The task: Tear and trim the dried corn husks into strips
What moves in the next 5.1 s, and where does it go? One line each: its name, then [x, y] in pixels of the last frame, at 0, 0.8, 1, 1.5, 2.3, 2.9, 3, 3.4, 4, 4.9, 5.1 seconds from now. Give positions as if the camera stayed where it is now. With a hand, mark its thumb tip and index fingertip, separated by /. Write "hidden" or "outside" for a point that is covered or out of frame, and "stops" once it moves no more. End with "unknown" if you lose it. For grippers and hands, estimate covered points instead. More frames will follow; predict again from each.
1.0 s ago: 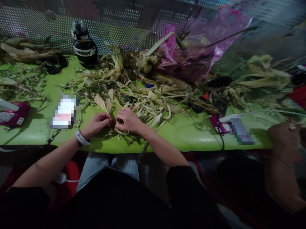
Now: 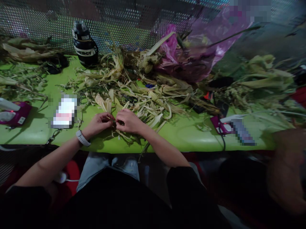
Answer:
left hand: [114, 125]/[113, 122] [113, 123]/[114, 121] [114, 124]/[115, 122] [113, 127]/[116, 121] [110, 124]/[113, 120] [110, 123]/[113, 121] [110, 123]/[113, 121] [109, 124]/[112, 120] [109, 123]/[110, 122] [109, 123]/[108, 124] [105, 119]/[103, 119]
right hand: [117, 123]/[117, 125] [117, 125]/[117, 127] [118, 126]/[118, 126] [118, 123]/[108, 110] [115, 120]/[111, 119] [115, 119]/[114, 121] [115, 119]/[114, 121] [118, 118]/[117, 120] [119, 120]/[119, 121] [122, 120]/[123, 121] [120, 121]/[123, 122]

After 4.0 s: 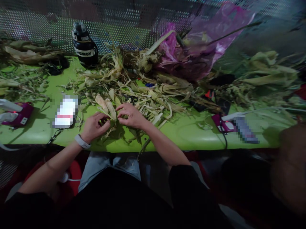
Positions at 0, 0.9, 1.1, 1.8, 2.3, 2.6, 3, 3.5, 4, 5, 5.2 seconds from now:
dried corn husk bunch: [111, 114] [113, 113] [111, 113] [114, 115] [113, 116] [114, 116] [113, 116] [114, 117] [116, 120] [114, 123] [114, 123]
left hand: [109, 122]/[110, 122] [109, 123]/[108, 123] [105, 118]/[103, 119] [116, 125]/[115, 122] [120, 130]/[115, 130] [116, 128]/[112, 129] [111, 122]/[108, 124] [118, 128]/[113, 126] [114, 128]/[111, 128] [112, 123]/[112, 127] [111, 122]/[111, 127]
right hand: [119, 119]/[119, 120] [122, 119]/[123, 121] [120, 120]/[123, 121] [120, 119]/[123, 120] [119, 121]/[121, 123] [120, 121]/[122, 123] [120, 121]/[122, 122] [119, 121]/[120, 123] [128, 122]/[125, 120] [119, 110]/[114, 106] [119, 121]/[119, 122]

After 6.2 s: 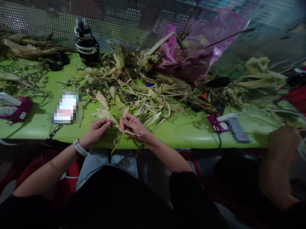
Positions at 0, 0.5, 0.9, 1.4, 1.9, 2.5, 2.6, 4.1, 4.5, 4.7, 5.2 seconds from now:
dried corn husk bunch: [115, 121] [115, 118] [118, 103] [118, 98] [116, 96] [113, 94] [113, 94] [115, 95] [117, 98] stops
left hand: [112, 123]/[111, 127] [113, 125]/[111, 129] [113, 106]/[109, 112] [112, 100]/[109, 106] [114, 109]/[115, 109] [110, 102]/[110, 98] [113, 102]/[110, 101] [116, 106]/[116, 106] [116, 107]/[113, 109] stops
right hand: [122, 119]/[125, 122] [122, 114]/[125, 117] [118, 115]/[123, 117] [118, 106]/[123, 108] [117, 97]/[120, 101] [114, 96]/[117, 101] [115, 95]/[117, 100] [119, 98]/[117, 92] [124, 104]/[122, 102] stops

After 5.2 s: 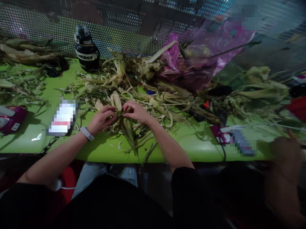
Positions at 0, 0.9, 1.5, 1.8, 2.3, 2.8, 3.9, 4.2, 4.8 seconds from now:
dried corn husk bunch: [118, 109] [118, 109] [117, 108] [117, 110] [117, 111] [117, 111] [110, 97] [107, 95] [105, 94]
left hand: [116, 118]/[114, 119] [114, 117]/[113, 116] [117, 113]/[113, 114] [117, 114]/[113, 114] [116, 114]/[113, 115] [115, 118]/[117, 103] [111, 108]/[108, 103] [109, 106]/[106, 102] [107, 106]/[106, 101]
right hand: [123, 116]/[125, 113] [146, 110]/[148, 105] [124, 113]/[122, 115] [125, 109]/[126, 111] [124, 114]/[127, 116] [120, 113]/[125, 117] [147, 100]/[148, 100] [156, 106]/[156, 107] [132, 110]/[136, 108]

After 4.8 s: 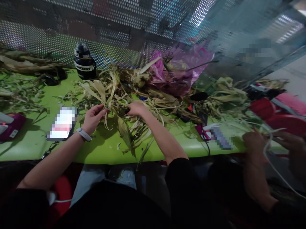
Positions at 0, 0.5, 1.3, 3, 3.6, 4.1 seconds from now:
black scissors: [127, 110] [138, 101] [127, 115] [124, 115] [121, 116] [121, 117]
right hand: [129, 115]/[132, 113] [136, 105]/[138, 101] [127, 119]/[128, 115] [126, 117]/[127, 120] [124, 119]/[125, 123] [124, 119]/[124, 122]

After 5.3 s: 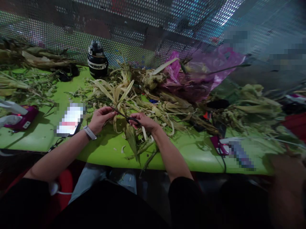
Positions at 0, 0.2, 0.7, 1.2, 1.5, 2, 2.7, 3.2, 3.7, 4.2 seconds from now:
dried corn husk bunch: [116, 101] [113, 99] [116, 101] [124, 125] [118, 125] [122, 118] [123, 116] [129, 115] [127, 118] [125, 116]
black scissors: [127, 118] [137, 117] [146, 110] hidden hidden hidden hidden hidden hidden hidden
left hand: [116, 114]/[114, 110] [114, 111]/[111, 107] [114, 111]/[114, 108] [115, 131]/[118, 129] [107, 109]/[110, 108] [119, 110]/[119, 113] [123, 110]/[123, 110] [123, 104]/[122, 105] [120, 109]/[123, 107] [120, 104]/[121, 106]
right hand: [128, 124]/[132, 124] [136, 120]/[139, 121] [144, 114]/[146, 112] [130, 120]/[127, 115] [122, 121]/[125, 124] [120, 113]/[123, 115] [125, 116]/[125, 118] [130, 106]/[129, 107] [126, 114]/[126, 115] [122, 114]/[125, 114]

